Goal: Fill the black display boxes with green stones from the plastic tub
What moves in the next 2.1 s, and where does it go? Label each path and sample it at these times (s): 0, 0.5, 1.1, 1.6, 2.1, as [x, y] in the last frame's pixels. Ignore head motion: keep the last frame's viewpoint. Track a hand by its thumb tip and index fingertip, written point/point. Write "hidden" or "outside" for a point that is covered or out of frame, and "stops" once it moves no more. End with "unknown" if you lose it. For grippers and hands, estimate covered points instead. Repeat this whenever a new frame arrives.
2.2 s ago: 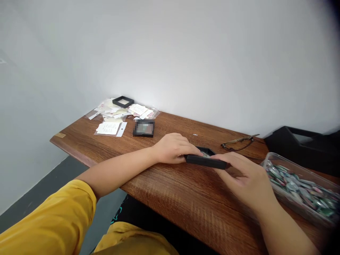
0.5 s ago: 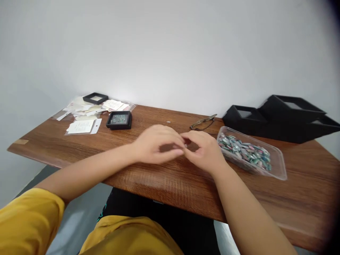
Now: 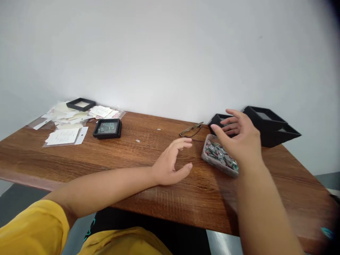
empty black hinged display box: [222, 122] [223, 122] [215, 84] [237, 60] [224, 67]
left hand: [191, 165]/[193, 145] [198, 181]/[204, 178] [242, 110]/[256, 22] [269, 83]/outside unknown
right hand: [212, 125]/[223, 110] [220, 124]/[227, 125] [236, 20]/[237, 75] [253, 52]/[242, 66] [250, 52]/[254, 50]

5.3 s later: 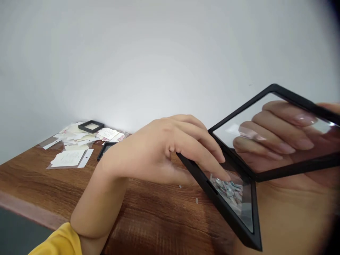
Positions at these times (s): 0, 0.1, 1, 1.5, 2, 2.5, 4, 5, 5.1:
empty black hinged display box: hidden hidden [176, 172] [165, 188] [162, 180] [181, 190] stops
pale gray-green stone: hidden hidden hidden hidden hidden hidden [292, 209] [287, 216] [281, 215]
left hand: [216, 181]/[227, 193] [211, 177]/[228, 190] [165, 189]/[189, 182] [170, 235]/[185, 196] [172, 224]/[181, 189] [172, 218]/[184, 188] [172, 220]/[185, 194] [173, 231]/[188, 211] [174, 232]/[190, 211]

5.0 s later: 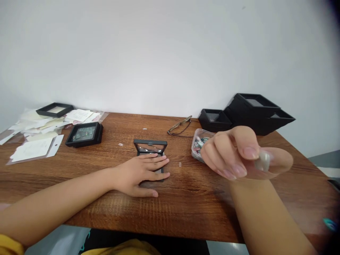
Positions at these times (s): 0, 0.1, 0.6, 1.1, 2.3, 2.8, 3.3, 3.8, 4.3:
pale gray-green stone: [263, 161] [256, 161] [180, 178] [155, 183] hidden hidden hidden hidden hidden
left hand: [155, 196]/[170, 176] [156, 197]/[171, 176] [158, 196]/[168, 185] [154, 191]/[157, 181] [152, 173]/[155, 170] [152, 173]/[155, 170] [152, 174]/[153, 171] [152, 172]/[154, 169] [153, 171]/[155, 167]
right hand: [261, 161]/[262, 168] [257, 161]/[256, 168] [177, 177]/[177, 176] [154, 184]/[154, 184] [208, 132]/[211, 136] [207, 143]/[207, 144] stops

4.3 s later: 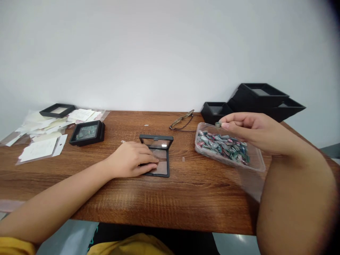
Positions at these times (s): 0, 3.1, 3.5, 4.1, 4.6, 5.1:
dark green stone: hidden [148, 172] [152, 174] [157, 172] [158, 174] [159, 174]
left hand: [156, 166]/[158, 163] [150, 174]/[141, 174] [156, 176]/[147, 173] [158, 179]/[152, 175] [158, 176]/[158, 172] [157, 178]/[155, 174]

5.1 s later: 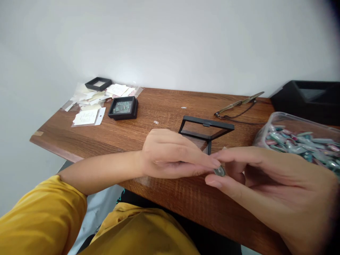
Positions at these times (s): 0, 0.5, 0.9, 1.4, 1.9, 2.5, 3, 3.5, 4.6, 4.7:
dark green stone: [219, 171] [225, 174] [222, 175] [220, 174] [219, 169] [220, 176] [209, 176] [220, 165] [224, 169] [221, 170]
left hand: [217, 174]/[213, 169] [214, 176]/[212, 175] [215, 178]/[211, 174] [201, 176]/[204, 175] [205, 173]/[209, 164] [209, 179]/[214, 171] [208, 180]/[203, 173] [216, 173]/[210, 162] [222, 185]/[216, 171] [223, 185]/[214, 171]
right hand: [203, 172]/[210, 159] [207, 178]/[212, 162] [206, 176]/[211, 160] [206, 176]/[213, 163] [205, 170]/[213, 159] [205, 182]/[212, 167] [206, 172]/[207, 170] [210, 162]/[205, 164] [216, 162]/[220, 171] [215, 165]/[219, 173]

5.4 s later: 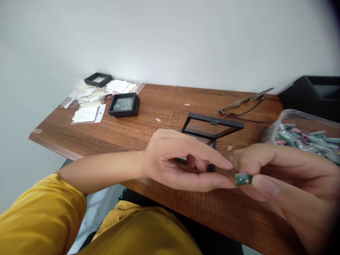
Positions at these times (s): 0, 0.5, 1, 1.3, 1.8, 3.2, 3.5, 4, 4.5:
pale gray-green stone: hidden hidden [207, 159] [207, 159] hidden [216, 142] [217, 149] [219, 165] [212, 167]
dark green stone: [243, 179] [238, 145] [209, 145] [211, 151] [212, 150] hidden [219, 156] [249, 156] [318, 156]
left hand: [237, 191]/[227, 168] [190, 223]/[188, 178] [205, 220]/[225, 200] [204, 220]/[222, 202] [209, 169]/[207, 160] [211, 146]/[202, 152] [214, 154]/[204, 157] [227, 176]/[208, 172] [221, 180]/[203, 174]
right hand: [239, 169]/[243, 182] [239, 142]/[244, 153] [217, 148]/[217, 151] [215, 150]/[218, 154] [216, 150]/[219, 154] [215, 151]/[222, 157] [217, 156]/[225, 162] unknown

